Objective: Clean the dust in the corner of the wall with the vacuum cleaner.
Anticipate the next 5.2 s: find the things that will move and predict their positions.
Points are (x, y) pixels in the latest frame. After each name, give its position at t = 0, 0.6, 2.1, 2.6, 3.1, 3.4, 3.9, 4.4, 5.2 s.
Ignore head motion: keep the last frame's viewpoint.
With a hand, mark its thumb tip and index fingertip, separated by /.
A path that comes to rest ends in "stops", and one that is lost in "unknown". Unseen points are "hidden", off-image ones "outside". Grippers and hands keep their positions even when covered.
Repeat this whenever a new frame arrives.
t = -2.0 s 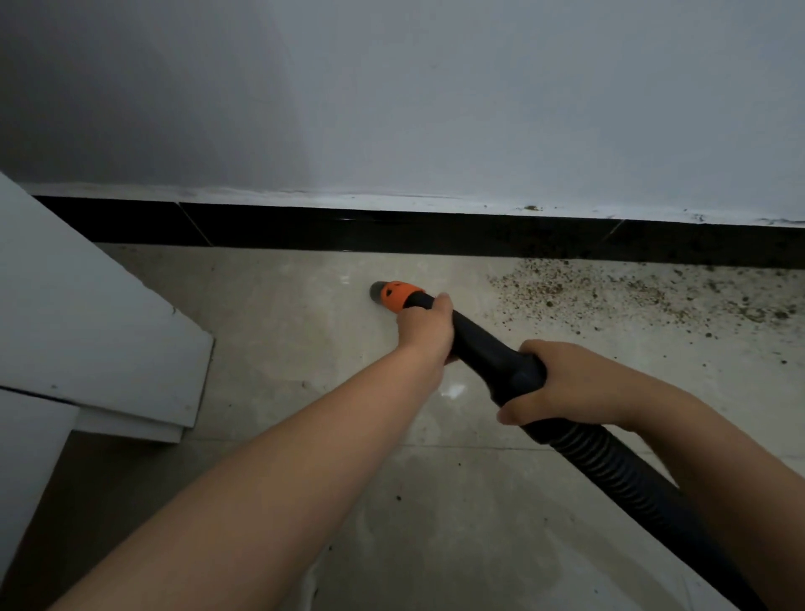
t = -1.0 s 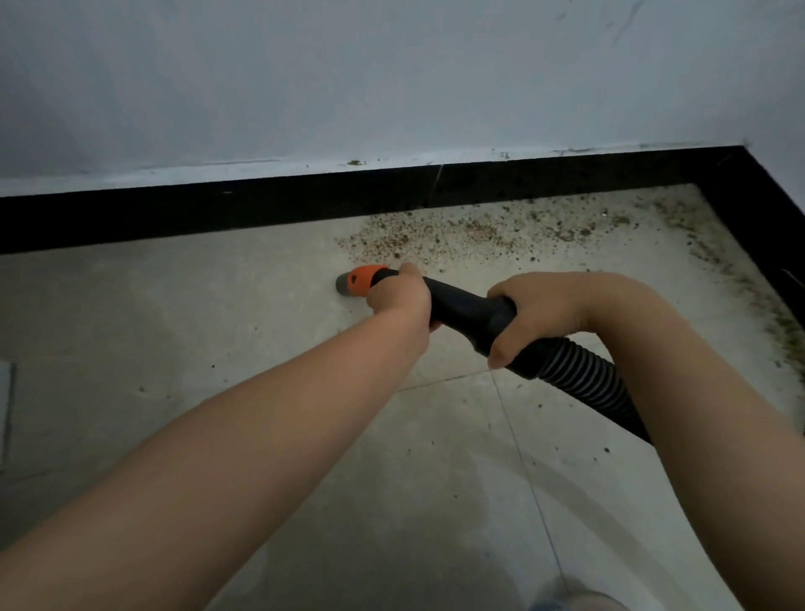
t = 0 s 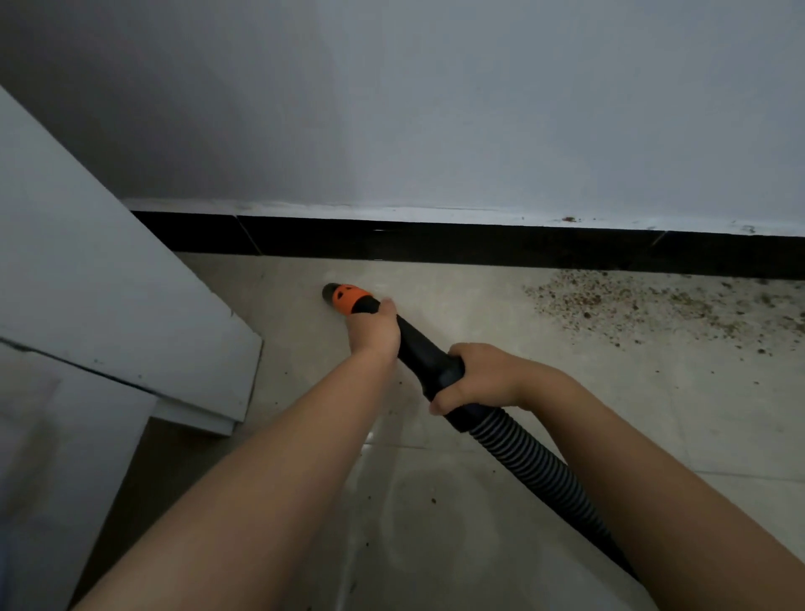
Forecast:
black vacuum hose with orange nozzle: (431, 365) (389, 352) (417, 423) (472, 467) (545, 477) (565, 490) (546, 491) (619, 505) (562, 462)
left hand: (388, 297)/(375, 314) (347, 290)/(344, 311) (347, 368)/(336, 386) (386, 406)/(383, 421) (447, 401)/(445, 419) (467, 410)/(466, 425) (451, 411)/(449, 429) (507, 413)/(489, 433) (468, 378)/(455, 401)
right hand: (425, 406)/(437, 378) (383, 393)/(397, 365) (432, 476)/(427, 447) (500, 544)/(490, 491) (589, 568)/(569, 513) (613, 589)/(599, 534) (595, 585)/(579, 539) outside/(653, 561) (605, 546)/(585, 506)

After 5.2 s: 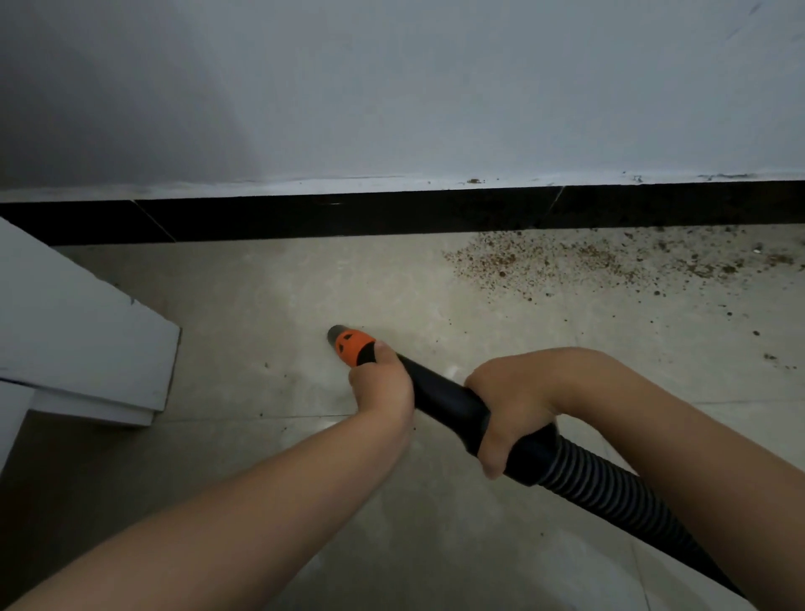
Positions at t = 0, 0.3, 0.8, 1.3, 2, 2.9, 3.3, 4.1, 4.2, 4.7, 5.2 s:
black vacuum hose with orange nozzle: (462, 409) (485, 371) (460, 405) (549, 429) (561, 429) (656, 528) (516, 489) (518, 404) (511, 391) (534, 348) (571, 394)
left hand: (377, 342)/(373, 367) (415, 295)/(399, 320) (374, 340)/(374, 363) (460, 348)/(463, 369) (490, 336)/(483, 358) (543, 403)/(525, 430) (429, 384)/(422, 411) (464, 311)/(452, 332) (464, 301)/(450, 320) (499, 263)/(487, 283) (502, 302)/(496, 322)
right hand: (484, 476)/(478, 445) (492, 430)/(489, 404) (483, 474)/(479, 443) (562, 491)/(568, 461) (584, 503)/(574, 469) outside/(671, 579) (541, 571)/(526, 530) (526, 460)/(533, 439) (519, 439)/(524, 424) (521, 377)/(546, 355) (560, 430)/(581, 401)

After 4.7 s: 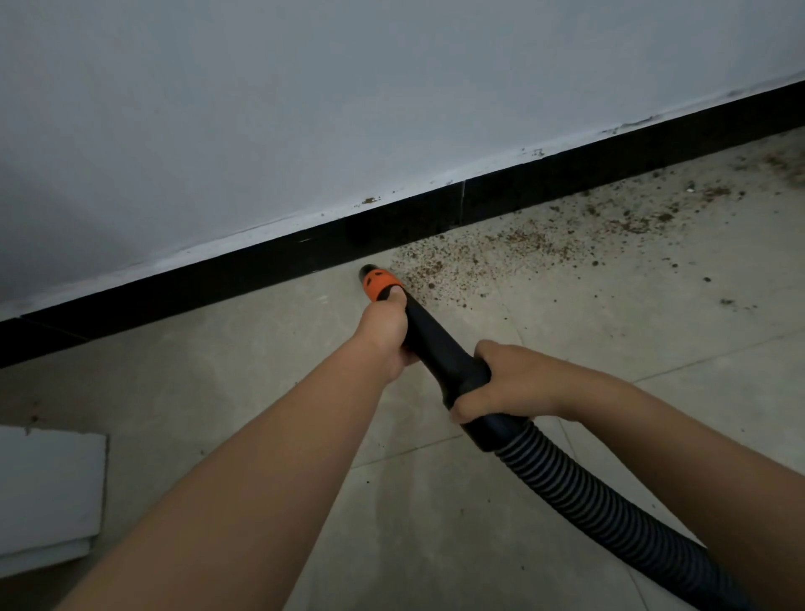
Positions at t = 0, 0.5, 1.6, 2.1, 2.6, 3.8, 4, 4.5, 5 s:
black vacuum hose with orange nozzle: (458, 372) (501, 417) (519, 358) (542, 337) (462, 356) (342, 378) (331, 390) (418, 416) (433, 471)
left hand: (403, 286)/(404, 307) (416, 329)/(424, 346) (466, 261)/(469, 280) (497, 260)/(488, 275) (425, 275)/(418, 295) (283, 303)/(283, 324) (270, 314)/(274, 336) (336, 336)/(340, 357) (334, 388)/(349, 409)
right hand: (441, 414)/(467, 380) (483, 474)/(502, 431) (495, 398)/(530, 362) (517, 381)/(545, 343) (437, 403)/(463, 364) (322, 430)/(339, 381) (311, 443)/(329, 394) (409, 489)/(423, 430) (435, 569)/(437, 489)

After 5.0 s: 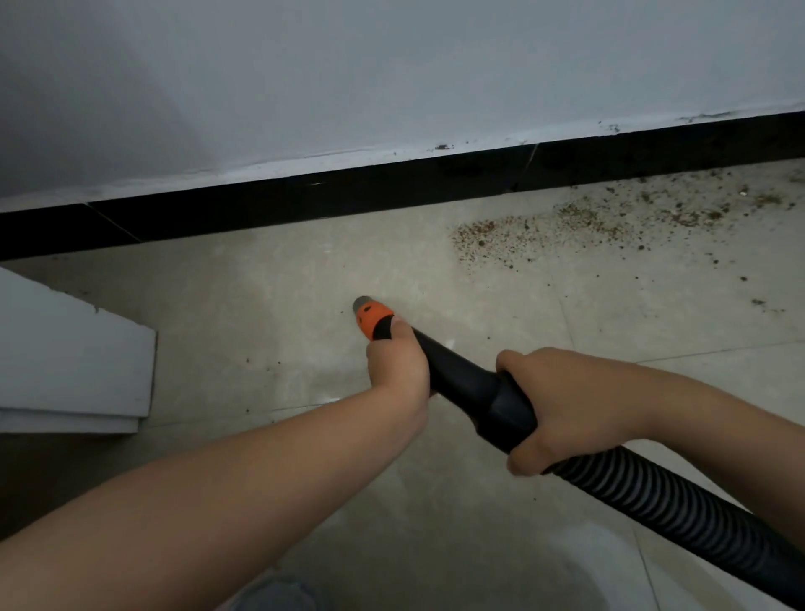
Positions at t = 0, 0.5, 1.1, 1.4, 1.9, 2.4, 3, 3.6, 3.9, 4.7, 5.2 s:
black vacuum hose with orange nozzle: (487, 397) (466, 407) (350, 347) (349, 383) (418, 430) (391, 451) (554, 382) (597, 357) (569, 345) (565, 347) (530, 353)
left hand: (394, 316)/(397, 341) (372, 329)/(376, 355) (277, 284)/(274, 308) (265, 331)/(272, 352) (323, 381)/(332, 398) (296, 414)/(308, 428) (459, 302)/(450, 324) (519, 268)/(496, 289) (504, 254)/(485, 275) (508, 256)/(491, 275) (476, 261)/(464, 279)
right hand: (496, 466)/(504, 404) (480, 477)/(491, 412) (356, 393)/(354, 351) (368, 435)/(365, 391) (456, 494)/(435, 448) (434, 514)/(414, 468) (575, 452)/(565, 397) (621, 417)/(601, 387) (588, 395)/(576, 372) (555, 389)/(572, 367) (521, 396)/(543, 365)

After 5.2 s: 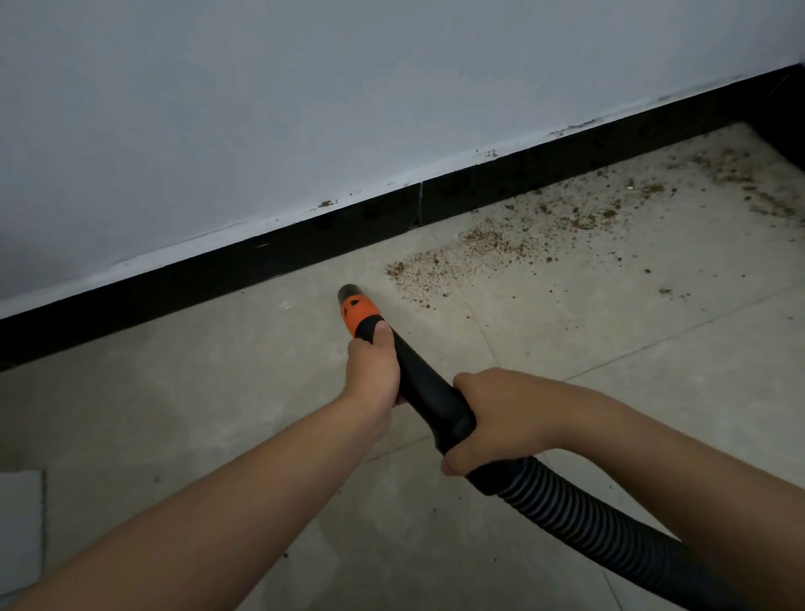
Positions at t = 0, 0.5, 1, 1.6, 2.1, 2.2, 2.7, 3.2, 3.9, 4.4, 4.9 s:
black vacuum hose with orange nozzle: (447, 412) (485, 390) (483, 375) (549, 426) (497, 377) (507, 372) (571, 408) (502, 355) (492, 357) (623, 439) (674, 481)
left hand: (377, 320)/(375, 335) (422, 299)/(422, 314) (417, 289)/(413, 302) (462, 325)/(459, 341) (435, 283)/(426, 299) (444, 278)/(434, 294) (481, 309)/(474, 330) (449, 259)/(438, 278) (445, 267)/(438, 288) (526, 332)/(524, 356) (558, 365)/(541, 383)
right hand: (436, 474)/(456, 429) (468, 441)/(494, 387) (471, 421)/(504, 379) (548, 492)/(550, 452) (482, 418)/(511, 379) (490, 419)/(520, 373) (578, 489)/(602, 427) (491, 402)/(525, 357) (485, 411)/(513, 367) (643, 528)/(630, 466) (711, 578)/(680, 510)

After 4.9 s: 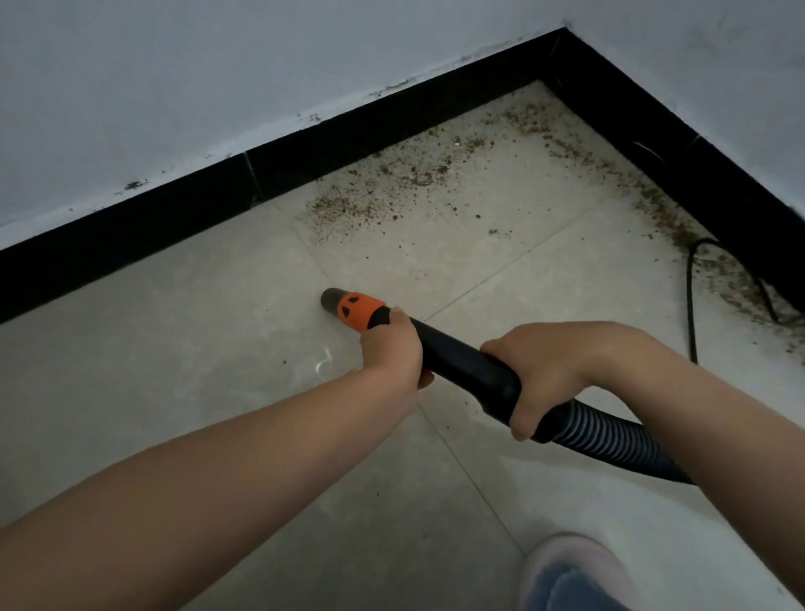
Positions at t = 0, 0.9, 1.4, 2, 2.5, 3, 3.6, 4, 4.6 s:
black vacuum hose with orange nozzle: (488, 379) (348, 372) (345, 407) (407, 405) (175, 387) (133, 401) (295, 397) (344, 327) (423, 310)
left hand: (395, 307)/(391, 328) (262, 306)/(271, 327) (236, 358)/(261, 372) (303, 348)/(315, 367) (65, 321)/(86, 344) (18, 340)/(45, 363) (181, 339)/(193, 364) (292, 259)/(287, 280) (371, 242)/(354, 264)
right hand: (508, 442)/(487, 399) (362, 435)/(352, 392) (366, 471)/(357, 426) (432, 474)/(412, 427) (160, 439)/(178, 388) (121, 456)/(132, 400) (296, 450)/(291, 395) (336, 377)/(352, 322) (427, 349)/(432, 302)

